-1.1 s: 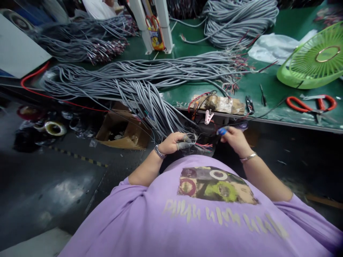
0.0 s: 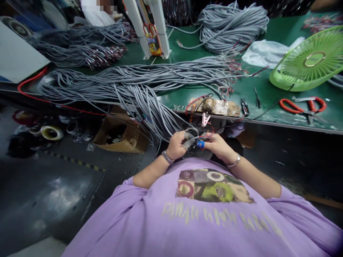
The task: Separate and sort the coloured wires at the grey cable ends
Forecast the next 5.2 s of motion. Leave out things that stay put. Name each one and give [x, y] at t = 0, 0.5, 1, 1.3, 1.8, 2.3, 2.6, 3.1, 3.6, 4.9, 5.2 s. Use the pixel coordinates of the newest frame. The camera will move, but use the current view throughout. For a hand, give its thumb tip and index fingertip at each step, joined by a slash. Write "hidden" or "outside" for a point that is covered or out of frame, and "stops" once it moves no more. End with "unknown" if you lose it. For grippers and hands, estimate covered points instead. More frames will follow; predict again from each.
grey cable with coloured wire ends: [193, 138] [193, 136] [192, 131] [190, 132] [193, 133] [191, 134] [188, 131] [189, 142] [194, 144] [184, 131] [186, 131]
left hand: [194, 141]/[192, 139] [193, 139]/[191, 137] [190, 135]/[188, 133] [188, 135]/[188, 134] [191, 134]/[190, 134] [190, 138]/[188, 136] [185, 134]/[183, 133] [188, 145]/[188, 142] [193, 146]/[193, 144] [185, 135]/[182, 130] [185, 136]/[183, 131]
right hand: [197, 147]/[200, 146] [196, 140]/[197, 137] [198, 141]/[196, 136] [192, 140]/[197, 146] [203, 150]/[205, 152] [203, 138]/[196, 138] [189, 151]/[196, 155] [210, 139]/[209, 141] [218, 123]/[219, 130] [189, 147]/[190, 150] [195, 142]/[198, 144]

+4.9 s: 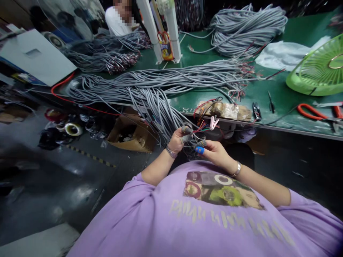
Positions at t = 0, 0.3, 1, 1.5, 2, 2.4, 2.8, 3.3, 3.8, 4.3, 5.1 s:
grey cable with coloured wire ends: [191, 133] [193, 133] [204, 130] [207, 132] [204, 142] [201, 147] [203, 145] [203, 135] [206, 132] [204, 142] [206, 146]
left hand: [192, 137]/[189, 133] [192, 138]/[191, 134] [205, 132]/[205, 130] [209, 134]/[208, 133] [204, 144]/[204, 144] [201, 149]/[202, 149] [203, 148]/[201, 147] [201, 138]/[202, 136] [208, 135]/[207, 134] [204, 145]/[203, 144] [203, 147]/[198, 151]
right hand: [196, 150]/[197, 152] [202, 144]/[205, 147] [218, 116]/[212, 127] [218, 113]/[211, 121] [221, 117]/[213, 127] [221, 121]/[214, 130] [208, 144]/[208, 145] [221, 117]/[212, 128] [216, 114]/[212, 123] [222, 120]/[211, 129] [219, 145]/[216, 143]

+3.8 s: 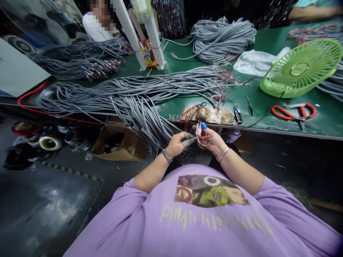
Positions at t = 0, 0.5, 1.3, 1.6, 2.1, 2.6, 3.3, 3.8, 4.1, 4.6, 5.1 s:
grey cable with coloured wire ends: [193, 138] [192, 148] [193, 153] [190, 142] [191, 135] [193, 138] [192, 146] [187, 152] [184, 151] hidden hidden
left hand: [195, 141]/[194, 140] [191, 152]/[191, 150] [191, 154]/[186, 158] [187, 145]/[189, 142] [188, 138]/[189, 135] [193, 140]/[193, 137] [190, 149]/[191, 146] [182, 156]/[184, 152] [180, 154]/[180, 151] [171, 112]/[171, 108] [175, 102]/[169, 98]
right hand: [201, 120]/[198, 129] [207, 125]/[198, 134] [205, 151]/[203, 149] [218, 127]/[214, 133] [200, 121]/[200, 131] [202, 119]/[199, 128] [209, 122]/[201, 133] [208, 125]/[201, 133] [206, 129]/[203, 134] [226, 110]/[224, 111] [224, 112]/[228, 118]

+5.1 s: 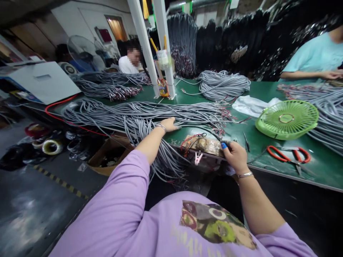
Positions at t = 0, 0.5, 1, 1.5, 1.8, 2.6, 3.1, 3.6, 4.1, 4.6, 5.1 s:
grey cable with coloured wire ends: [182, 126] [162, 104] [184, 111] [191, 183] [176, 176] [186, 180] [181, 181] [180, 175] [183, 181] [188, 182] [187, 182]
left hand: [180, 129]/[174, 124] [169, 102]/[166, 108] [188, 116]/[187, 115] [192, 183]/[192, 180] [178, 184]/[176, 186] [178, 182]/[184, 173] [182, 183]/[186, 176] [180, 176]/[176, 183] [184, 186]/[183, 187] [186, 185]/[190, 182] [185, 181]/[189, 176]
right hand: [223, 145]/[227, 151] [224, 144]/[226, 150] [226, 144]/[225, 146] [226, 144]/[224, 144] [225, 147]/[224, 146] [195, 184]/[196, 178] [182, 186]/[184, 181] [190, 175]/[191, 169] [190, 177]/[193, 171] [209, 175]/[210, 172] [204, 187]/[204, 179]

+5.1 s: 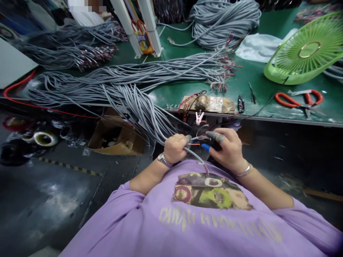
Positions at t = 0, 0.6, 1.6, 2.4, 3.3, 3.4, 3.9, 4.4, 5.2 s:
grey cable with coloured wire ends: [189, 143] [187, 138] [189, 140] [186, 136] [185, 144] [186, 144] [189, 143] [187, 140] [191, 131]
left hand: [187, 143]/[191, 138] [183, 140]/[184, 139] [186, 142]/[185, 144] [187, 139]/[187, 137] [190, 148]/[191, 146] [190, 148]/[191, 146] [192, 146]/[190, 146] [191, 145]/[191, 142] [194, 134]/[194, 130]
right hand: [208, 144]/[206, 138] [204, 146]/[203, 148] [199, 139]/[197, 142] [203, 142]/[205, 144] [192, 140]/[199, 144] [194, 133]/[202, 138] unknown

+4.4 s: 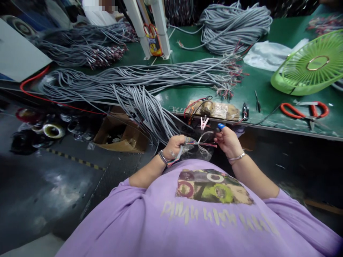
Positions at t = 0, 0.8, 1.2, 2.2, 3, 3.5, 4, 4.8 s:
grey cable with coloured wire ends: [191, 143] [195, 135] [195, 135] [192, 148] [193, 144] [189, 142] [190, 142] [188, 146]
left hand: [194, 148]/[194, 145] [198, 138]/[198, 134] [197, 137]/[198, 133] [192, 152]/[193, 149] [188, 147]/[190, 145] [192, 146]/[186, 145] [193, 146]/[187, 144] [189, 149]/[185, 144]
right hand: [216, 123]/[218, 131] [207, 115]/[202, 125] [206, 113]/[204, 122] [214, 122]/[206, 129] [208, 147]/[206, 146] [197, 150]/[202, 149] [197, 147]/[207, 149] [212, 126]/[214, 132]

